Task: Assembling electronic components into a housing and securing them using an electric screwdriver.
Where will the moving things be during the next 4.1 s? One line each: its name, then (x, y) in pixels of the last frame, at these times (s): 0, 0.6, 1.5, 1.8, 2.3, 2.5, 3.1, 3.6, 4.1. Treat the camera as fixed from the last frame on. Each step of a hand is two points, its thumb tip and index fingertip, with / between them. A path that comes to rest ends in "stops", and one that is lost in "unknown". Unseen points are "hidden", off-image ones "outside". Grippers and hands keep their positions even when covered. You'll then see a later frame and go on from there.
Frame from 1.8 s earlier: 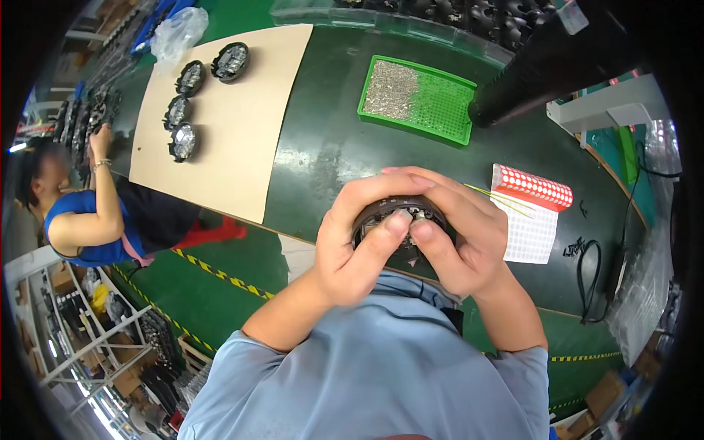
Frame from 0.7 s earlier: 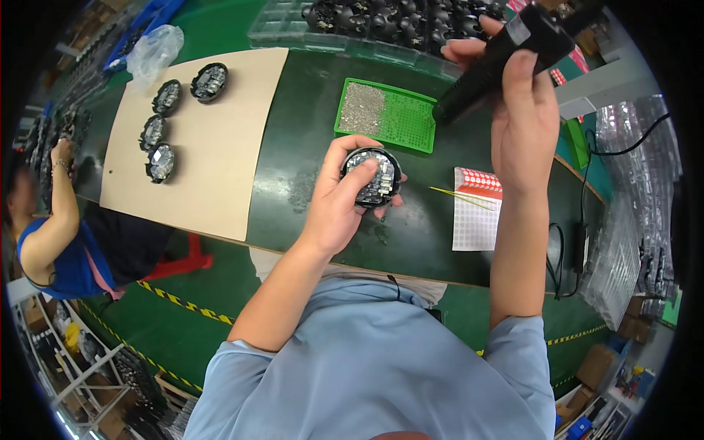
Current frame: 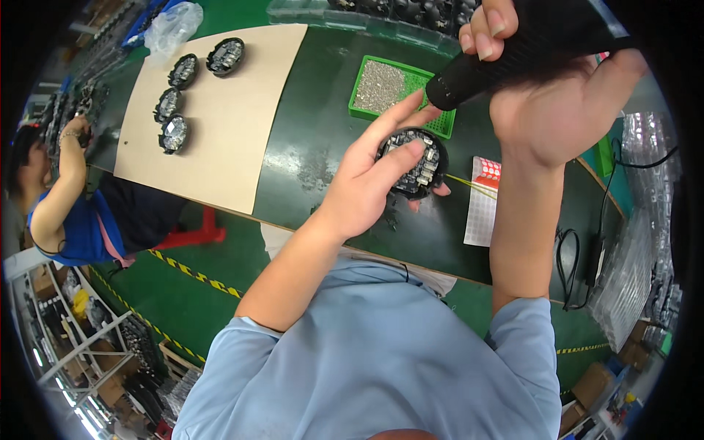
round black housing with circuit board: (412, 163) (403, 163) (399, 164) (397, 165) (395, 167) (389, 169) (405, 170) (395, 167) (390, 168)
black electric screwdriver: (528, 46) (530, 57) (539, 46) (530, 45) (528, 45) (539, 53) (534, 64) (522, 56) (522, 60)
left hand: (417, 145)/(416, 96) (406, 139)/(418, 101) (401, 142)/(415, 105) (398, 143)/(410, 107) (396, 143)/(409, 103) (392, 148)/(401, 103) (409, 149)/(424, 110) (399, 147)/(413, 108) (390, 145)/(406, 107)

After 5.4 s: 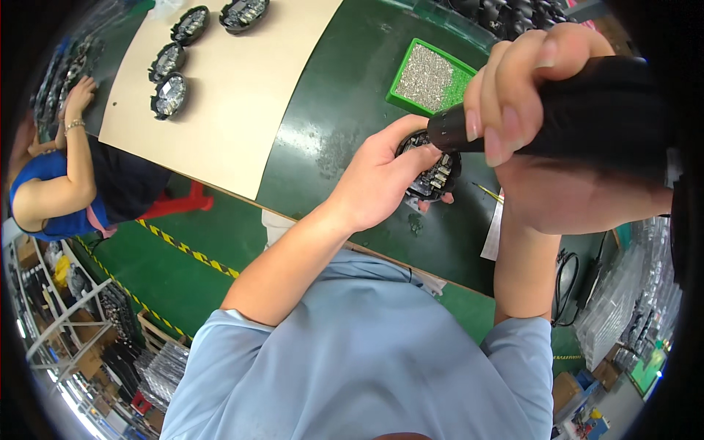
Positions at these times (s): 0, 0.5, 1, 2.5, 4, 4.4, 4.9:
round black housing with circuit board: (429, 167) (424, 162) (415, 159) (410, 146) (416, 148) (423, 164) (434, 236)
black electric screwdriver: (556, 115) (616, 112) (578, 66) (615, 99) (582, 104) (638, 139) (611, 86)
left hand: (437, 147)/(448, 137) (433, 143)/(437, 125) (421, 139)/(425, 121) (413, 128)/(428, 120) (418, 126)/(431, 119) (431, 149)/(438, 126) (434, 233)/(452, 182)

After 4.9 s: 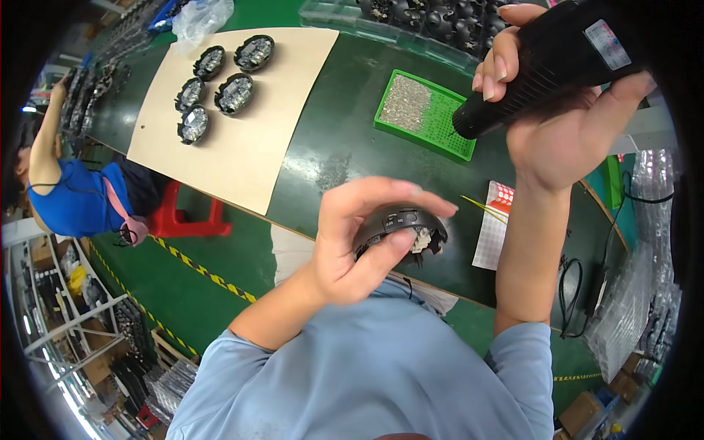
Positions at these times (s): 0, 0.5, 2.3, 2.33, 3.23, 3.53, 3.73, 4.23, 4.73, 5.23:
round black housing with circuit board: (401, 232) (400, 182) (415, 178) (416, 178) (420, 181) (429, 191) (404, 165) stops
black electric screwdriver: (544, 68) (541, 62) (528, 95) (529, 94) (532, 94) (539, 112) (525, 107) (466, 111) (457, 106) (440, 117)
left hand: (405, 233)/(408, 183) (405, 164)/(409, 147) (422, 167)/(432, 161) (422, 167)/(431, 163) (431, 171)/(435, 171) (439, 177)/(449, 174) (393, 132)/(415, 133) (391, 133)/(415, 135) (387, 127)/(415, 129) (384, 127)/(414, 133)

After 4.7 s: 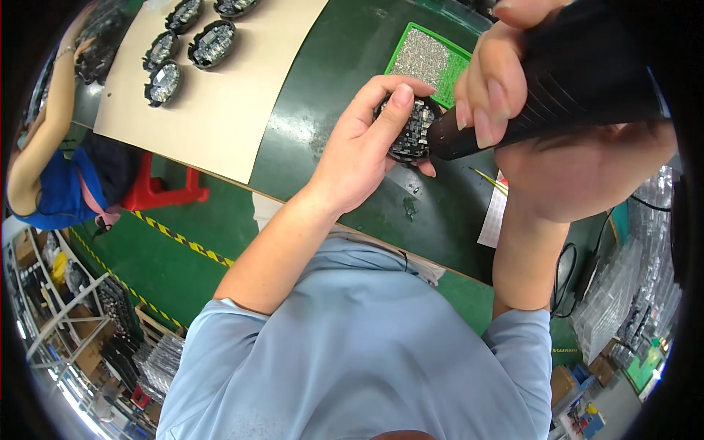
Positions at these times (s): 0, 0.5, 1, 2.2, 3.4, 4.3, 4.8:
round black housing with circuit board: (409, 129) (409, 130) (413, 145) (308, 137) (316, 110) stops
black electric screwdriver: (550, 88) (554, 101) (614, 94) (597, 93) stops
yellow tweezers: (492, 181) (492, 181) (492, 181) (571, 189) (537, 193) (542, 215) (531, 204)
red and white sticker sheet: (495, 213) (495, 213) (495, 213) (495, 213) (417, 216) (419, 208) (426, 208)
left hand: (402, 85)/(431, 90) (398, 84)/(429, 95) (425, 129)/(432, 115) (312, 117)/(317, 91) (380, 186)/(377, 135) (372, 178)/(369, 158) (376, 171)/(370, 151)

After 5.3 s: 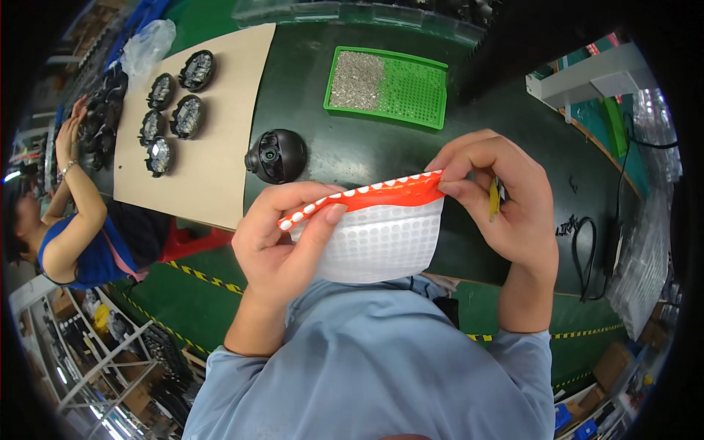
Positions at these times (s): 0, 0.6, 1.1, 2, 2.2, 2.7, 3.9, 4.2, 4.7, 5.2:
round black housing with circuit board: (277, 156) (277, 156) (277, 156) (277, 156) (277, 156) (277, 156) (277, 156) (277, 156) (280, 159) (360, 186)
yellow tweezers: (494, 198) (508, 190) (548, 169) (527, 178) (495, 181) (495, 185) (463, 199) (456, 208) (470, 177) (459, 164)
red and white sticker sheet: (374, 228) (399, 229) (432, 213) (484, 196) stops
left hand: (333, 209)/(324, 192) (362, 204)/(358, 182) (409, 168)/(409, 149) (484, 186)/(484, 160) (425, 181)/(434, 184) (345, 144)/(351, 185) (371, 165)/(366, 219) (376, 190)/(367, 231) (303, 175)/(283, 119) (356, 161)/(386, 159)
right hand: (445, 186)/(453, 174) (458, 179)/(472, 174) (507, 152)/(518, 149) (495, 160)/(501, 155) (447, 173)/(445, 165) (567, 124)/(485, 171) (440, 218)/(421, 199) (432, 225)/(414, 210) (453, 179)/(433, 163) (442, 162)/(422, 145)

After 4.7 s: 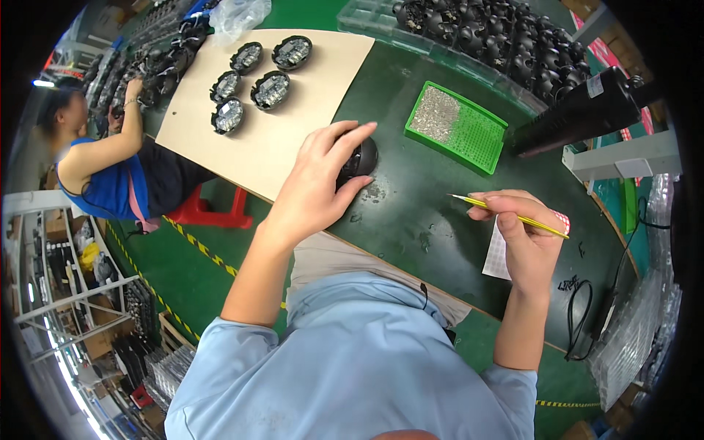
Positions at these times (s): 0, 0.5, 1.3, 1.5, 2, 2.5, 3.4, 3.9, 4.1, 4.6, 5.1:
round black housing with circuit board: (353, 158) (420, 202) (428, 202) (429, 200) (428, 203) (427, 204) (423, 228) (400, 194) (386, 164) (353, 31) outside
yellow tweezers: (512, 216) (505, 204) (496, 206) (496, 204) (496, 206) (493, 205) (535, 212) (530, 221) (528, 223) (511, 224) (501, 230)
left hand: (367, 179)/(370, 125) (424, 180)/(444, 186) (431, 182)/(450, 182) (432, 182)/(452, 181) (432, 185)/(451, 183) (432, 186)/(450, 184) (428, 221)/(444, 179) (402, 202)/(430, 193) (389, 158)/(402, 134) (358, 18)/(361, 7) outside
right hand: (499, 214)/(487, 199) (492, 199)/(481, 183) (476, 199)/(469, 189) (477, 198)/(472, 186) (476, 199)/(470, 188) (473, 200)/(466, 188) (574, 196)/(524, 202) (565, 200)/(520, 214) (557, 203)/(516, 216) (525, 203)/(491, 218) (485, 211)/(480, 219)

